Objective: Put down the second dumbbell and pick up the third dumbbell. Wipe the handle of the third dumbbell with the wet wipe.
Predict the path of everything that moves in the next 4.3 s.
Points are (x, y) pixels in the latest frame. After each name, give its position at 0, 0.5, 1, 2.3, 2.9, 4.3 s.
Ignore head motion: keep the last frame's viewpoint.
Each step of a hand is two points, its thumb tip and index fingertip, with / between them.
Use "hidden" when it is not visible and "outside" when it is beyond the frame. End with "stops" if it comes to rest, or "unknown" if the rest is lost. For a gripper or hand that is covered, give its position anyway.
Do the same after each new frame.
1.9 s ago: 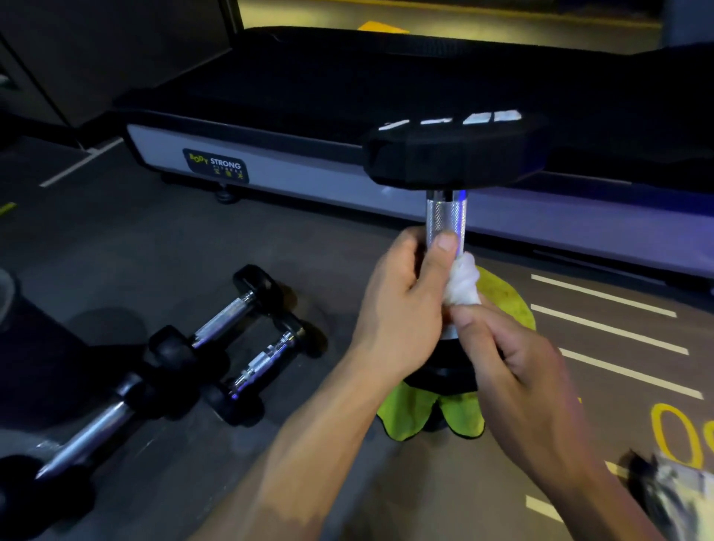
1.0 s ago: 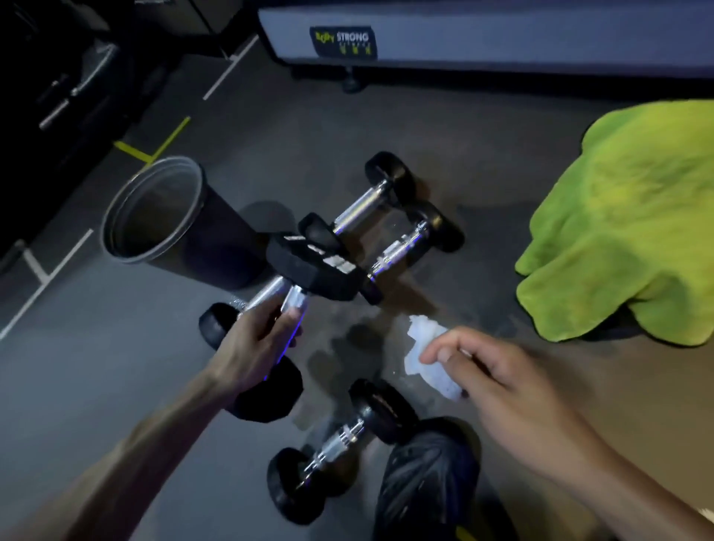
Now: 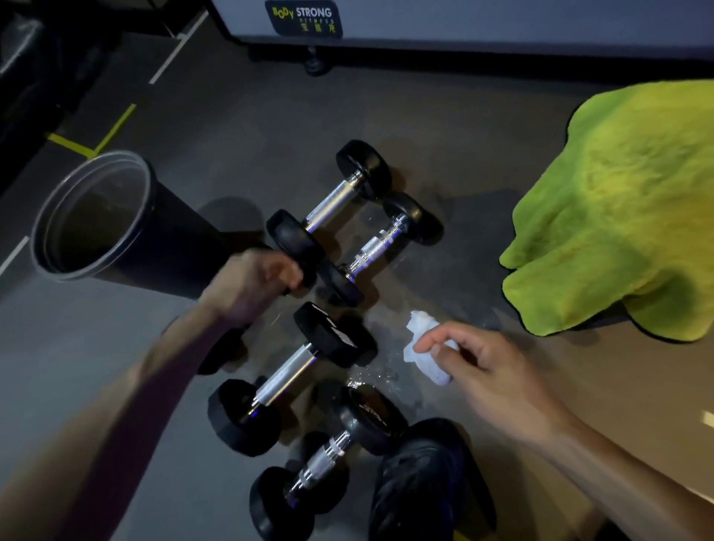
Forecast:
small black dumbbell with contoured chrome handle: (375, 248) (375, 248) (382, 249) outside outside hidden
white wet wipe: (430, 346) (452, 334) (462, 320) outside outside outside
left hand: (295, 272)/(295, 288) (398, 225)/(386, 239) (403, 231)/(403, 240) outside outside outside
right hand: (433, 348)/(416, 349) (462, 335)/(449, 342) (471, 321)/(458, 325) outside outside outside

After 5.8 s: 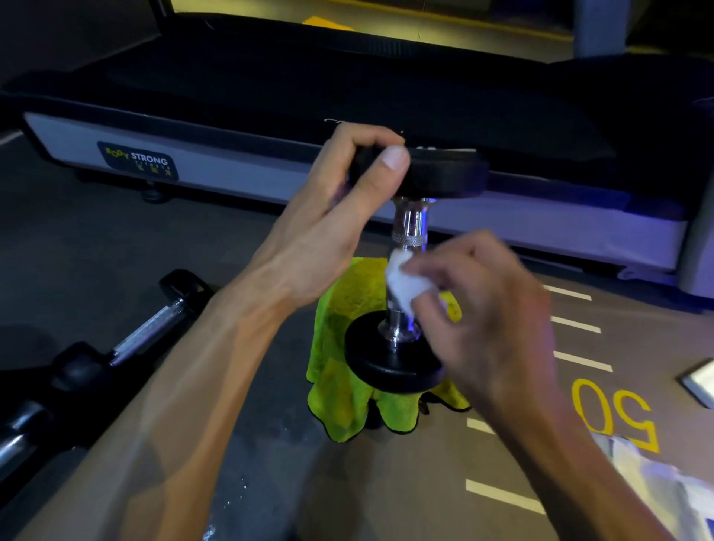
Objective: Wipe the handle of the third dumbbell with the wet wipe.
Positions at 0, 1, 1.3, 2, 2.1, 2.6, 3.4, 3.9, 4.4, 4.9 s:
white wet wipe: (406, 282) (403, 283) (414, 234) (411, 229) (401, 225) (403, 242) (398, 325) (403, 345) (387, 326) (395, 326)
left hand: (394, 150)/(407, 147) (392, 143)/(404, 147) (394, 147)/(406, 146) (409, 152)/(415, 149) (406, 148)/(412, 147) (398, 144)/(402, 146) (391, 160)/(396, 154) (446, 166)/(411, 152) (439, 146)/(444, 147) (446, 146)/(437, 144)
right hand: (424, 289)/(407, 272) (424, 310)/(399, 275) (428, 286)/(419, 212) (446, 239)/(424, 228) (430, 250)/(416, 215) (408, 272)/(400, 240) (397, 369)/(383, 347) (403, 361)/(395, 359) (388, 335)/(378, 330) (414, 350)/(381, 341)

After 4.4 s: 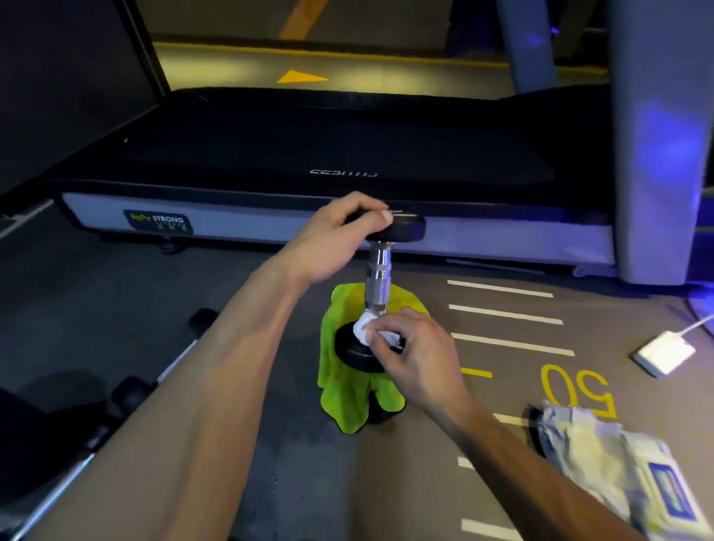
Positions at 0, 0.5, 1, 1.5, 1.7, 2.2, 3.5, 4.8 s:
white wet wipe: (370, 329) (375, 328) (380, 289) (377, 289) (395, 289) (376, 256) (378, 317) (385, 334)
left hand: (387, 214)/(391, 212) (390, 215)/(387, 212) (386, 233)/(383, 218) (387, 223)/(382, 210) (391, 215)/(389, 211) (372, 205)/(369, 207) (391, 205)/(389, 208) (395, 208)/(394, 208)
right hand: (371, 335)/(365, 333) (388, 342)/(367, 338) (394, 294)/(374, 283) (388, 298)/(362, 273) (404, 294)/(380, 276) (390, 302)/(374, 253) (400, 318)/(370, 307) (395, 336)/(388, 339)

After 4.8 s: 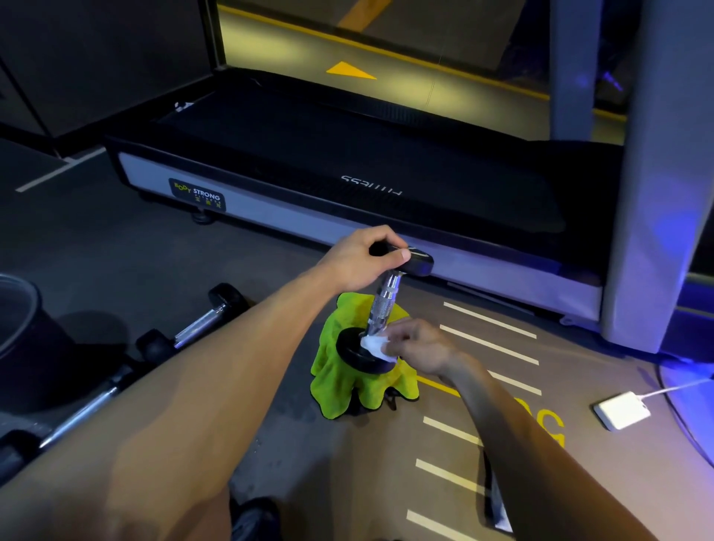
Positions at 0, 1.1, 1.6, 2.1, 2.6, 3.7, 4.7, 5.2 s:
small black dumbbell with contoured chrome handle: (382, 310) (379, 310) (382, 308) (379, 308) (378, 306) (372, 308) (380, 296) (370, 291)
white wet wipe: (377, 347) (378, 298) (394, 289) (388, 287) (388, 287) (371, 335) (379, 300) (371, 286)
left hand: (406, 251)/(406, 250) (405, 249)/(403, 248) (405, 249)/(404, 249) (401, 246)/(401, 248) (395, 247)/(396, 248) (411, 277)/(380, 247) (399, 280)/(404, 245) (385, 265)/(396, 234)
right hand: (384, 350)/(378, 352) (389, 299)/(397, 293) (395, 281)/(408, 275) (392, 278)/(402, 272) (392, 289)/(396, 286) (376, 328)/(376, 323) (389, 295)/(391, 285) (379, 281)/(381, 273)

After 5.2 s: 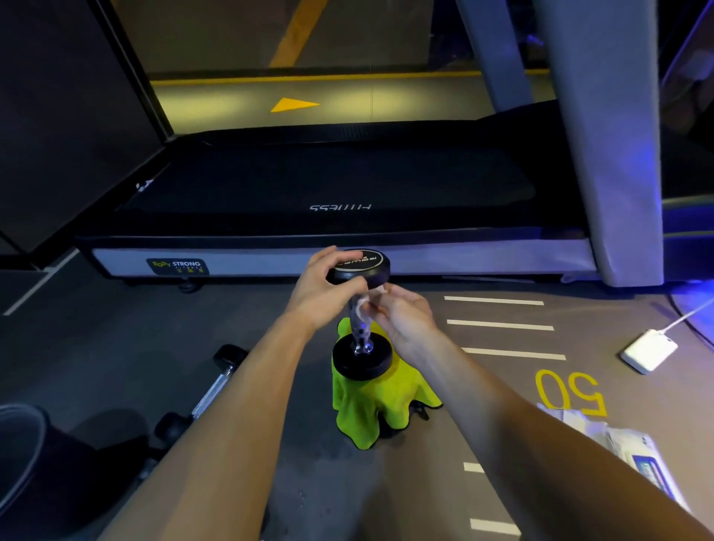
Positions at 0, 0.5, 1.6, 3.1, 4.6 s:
small black dumbbell with contoured chrome handle: (360, 318) (356, 318) (371, 330) (363, 335) (363, 336)
white wet wipe: (361, 311) (363, 319) (393, 344) (390, 338) (375, 343)
left hand: (366, 288)/(368, 256) (357, 286)/(365, 257) (384, 299)/(358, 277) (355, 273)/(360, 276) (362, 271)/(364, 272)
right hand: (368, 303)/(367, 296) (366, 318)/(366, 313) (390, 334)/(396, 347) (389, 334)/(395, 331) (387, 346)/(379, 354)

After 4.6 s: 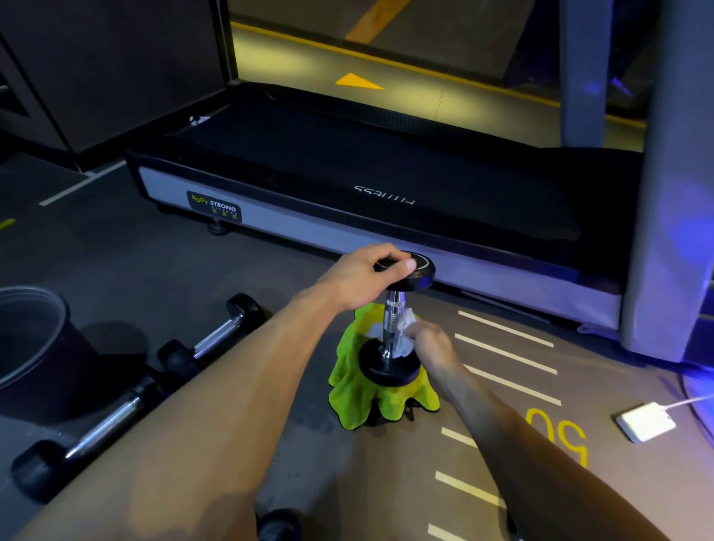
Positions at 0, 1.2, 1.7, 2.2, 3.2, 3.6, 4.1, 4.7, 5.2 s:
white wet wipe: (397, 332) (384, 345) (404, 325) (379, 329) (376, 333) (393, 323) (373, 338) (401, 318) (397, 308)
left hand: (411, 259)/(411, 261) (431, 262)/(423, 261) (426, 263)/(418, 259) (417, 262)/(409, 259) (423, 261)/(416, 257) (417, 259)/(408, 258) (405, 258)/(400, 256) (433, 266)/(422, 263) (422, 263)/(415, 258)
right hand: (407, 339)/(400, 343) (416, 299)/(389, 313) (420, 315)/(400, 323) (409, 299)/(388, 312) (408, 298)/(384, 302) (394, 334)/(404, 313) (393, 294)/(377, 306) (405, 329)/(409, 307) (380, 295)/(379, 307)

